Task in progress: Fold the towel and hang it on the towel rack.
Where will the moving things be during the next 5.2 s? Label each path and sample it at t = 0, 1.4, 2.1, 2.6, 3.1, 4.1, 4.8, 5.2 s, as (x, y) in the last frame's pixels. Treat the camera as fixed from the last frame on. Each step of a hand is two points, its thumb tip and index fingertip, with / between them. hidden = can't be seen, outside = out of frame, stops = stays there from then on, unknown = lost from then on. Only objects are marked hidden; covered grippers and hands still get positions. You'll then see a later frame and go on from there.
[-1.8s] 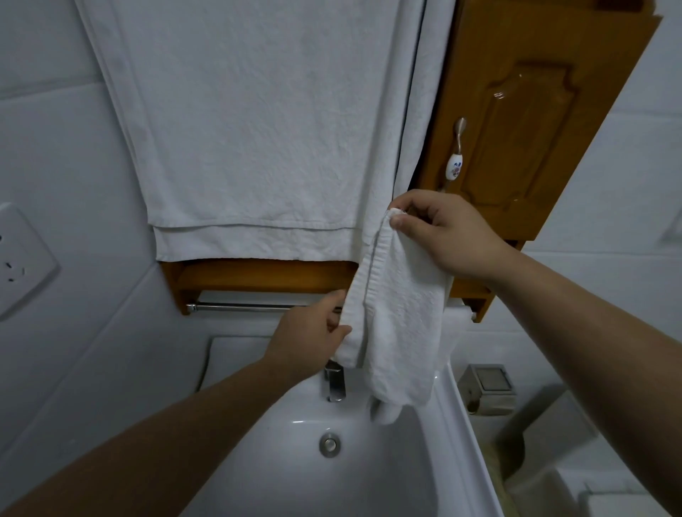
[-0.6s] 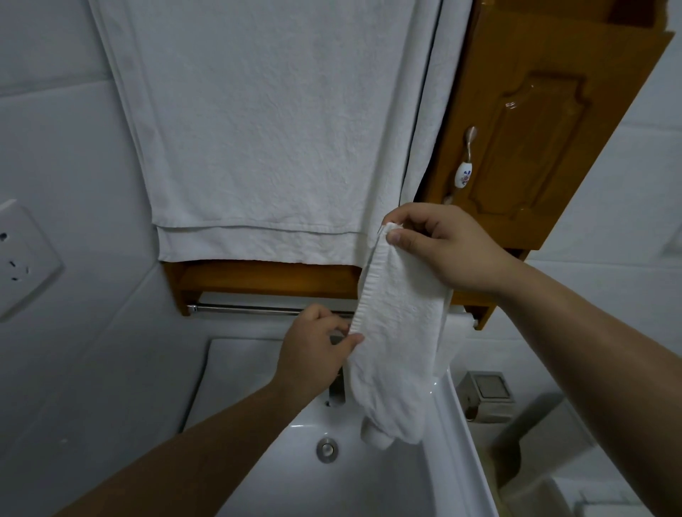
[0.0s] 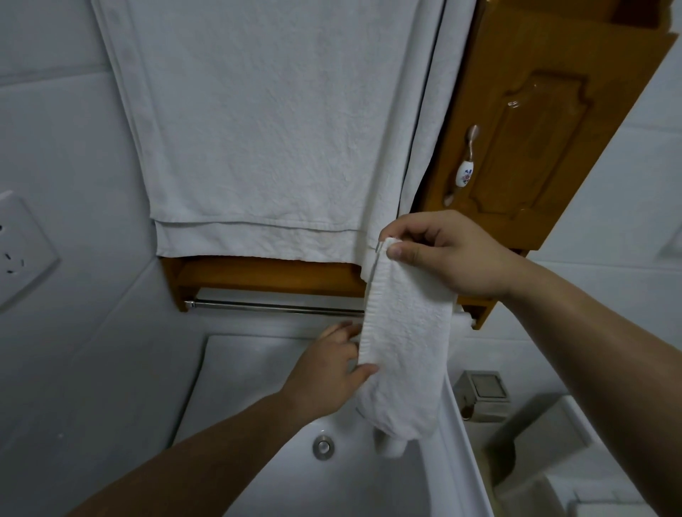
small white hand towel: (405, 339) (406, 323) (404, 330) (361, 346) (350, 365) (351, 352) (326, 343) (328, 379)
left hand: (378, 362)/(376, 350) (338, 337)/(334, 323) (325, 316)/(334, 311) (324, 293)/(329, 301) (343, 305)/(350, 311) (310, 303)/(314, 310) (322, 301)/(310, 271) (330, 313)/(319, 282)
right hand: (387, 244)/(375, 247) (453, 223)/(442, 230) (462, 230)/(451, 238) (395, 260)/(391, 261) (348, 313)/(334, 311) (370, 279)/(358, 276) (336, 294)/(341, 286) (331, 303)/(330, 303)

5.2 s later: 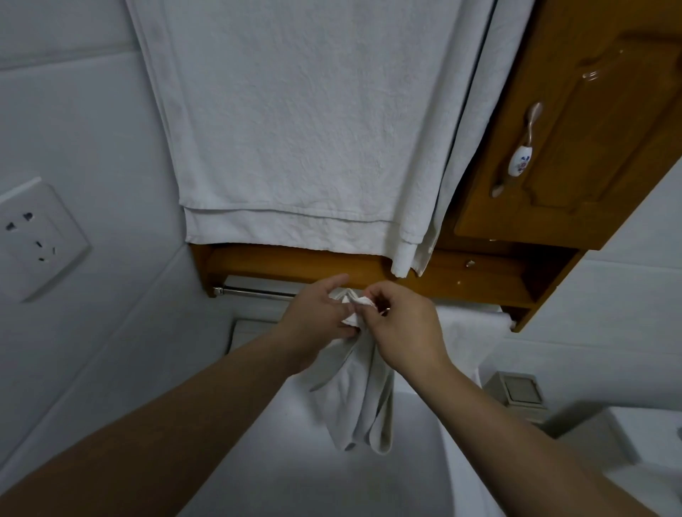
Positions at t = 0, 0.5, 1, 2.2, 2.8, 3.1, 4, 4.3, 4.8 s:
small white hand towel: (354, 382) (360, 381) (359, 396) (360, 411) (386, 414) (391, 383) (379, 366) (334, 383) (300, 359)
left hand: (358, 311)/(347, 277) (356, 320)/(343, 294) (358, 324)/(344, 295) (349, 335)/(351, 313) (352, 350)/(343, 339) (359, 360)/(353, 341) (354, 322)/(357, 314) (336, 297)/(331, 294) (264, 316)/(261, 317)
right hand: (360, 301)/(359, 301) (355, 316)/(347, 307) (377, 303)/(373, 296) (359, 343)/(356, 319) (394, 341)/(376, 331) (413, 328)/(396, 321) (408, 323)/(392, 317) (388, 313)/(379, 309) (332, 304)/(327, 299)

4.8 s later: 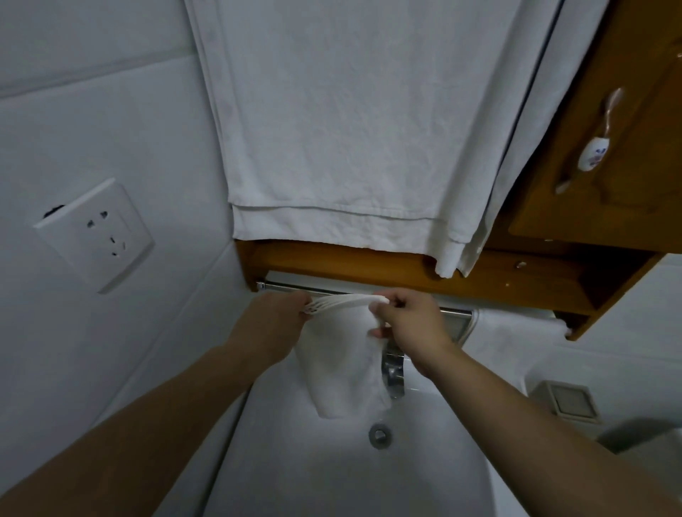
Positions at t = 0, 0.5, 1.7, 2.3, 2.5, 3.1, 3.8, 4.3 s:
small white hand towel: (343, 356) (311, 326) (304, 316) (308, 324) (308, 321) (301, 315) (315, 314) (306, 324)
left hand: (308, 312)/(304, 313) (278, 294)/(280, 294) (286, 296)/(278, 281) (293, 307)/(277, 286) (281, 301)/(257, 289) (275, 275)/(275, 277) (306, 290)/(297, 281) (333, 290)/(311, 297)
right hand: (375, 302)/(370, 298) (332, 296)/(330, 291) (323, 301)/(316, 284) (290, 300)/(311, 300) (292, 286)/(316, 299) (345, 294)/(369, 307) stops

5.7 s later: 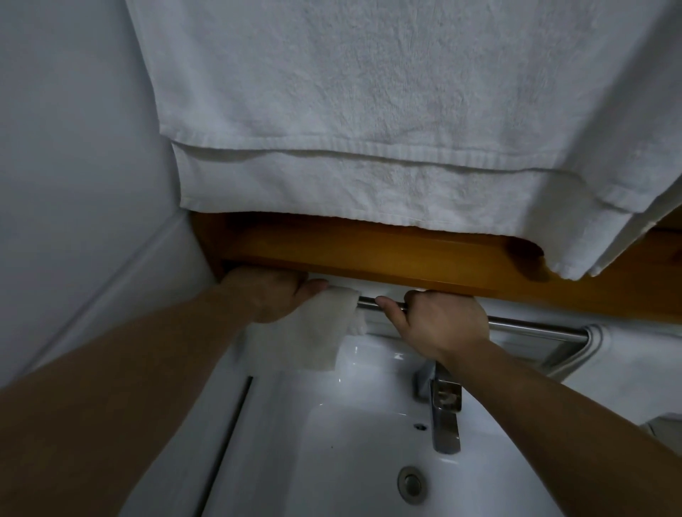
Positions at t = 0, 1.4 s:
left hand: (327, 282)/(308, 273) (321, 391)/(302, 374)
right hand: (379, 298)/(420, 326) (435, 375)/(446, 343)

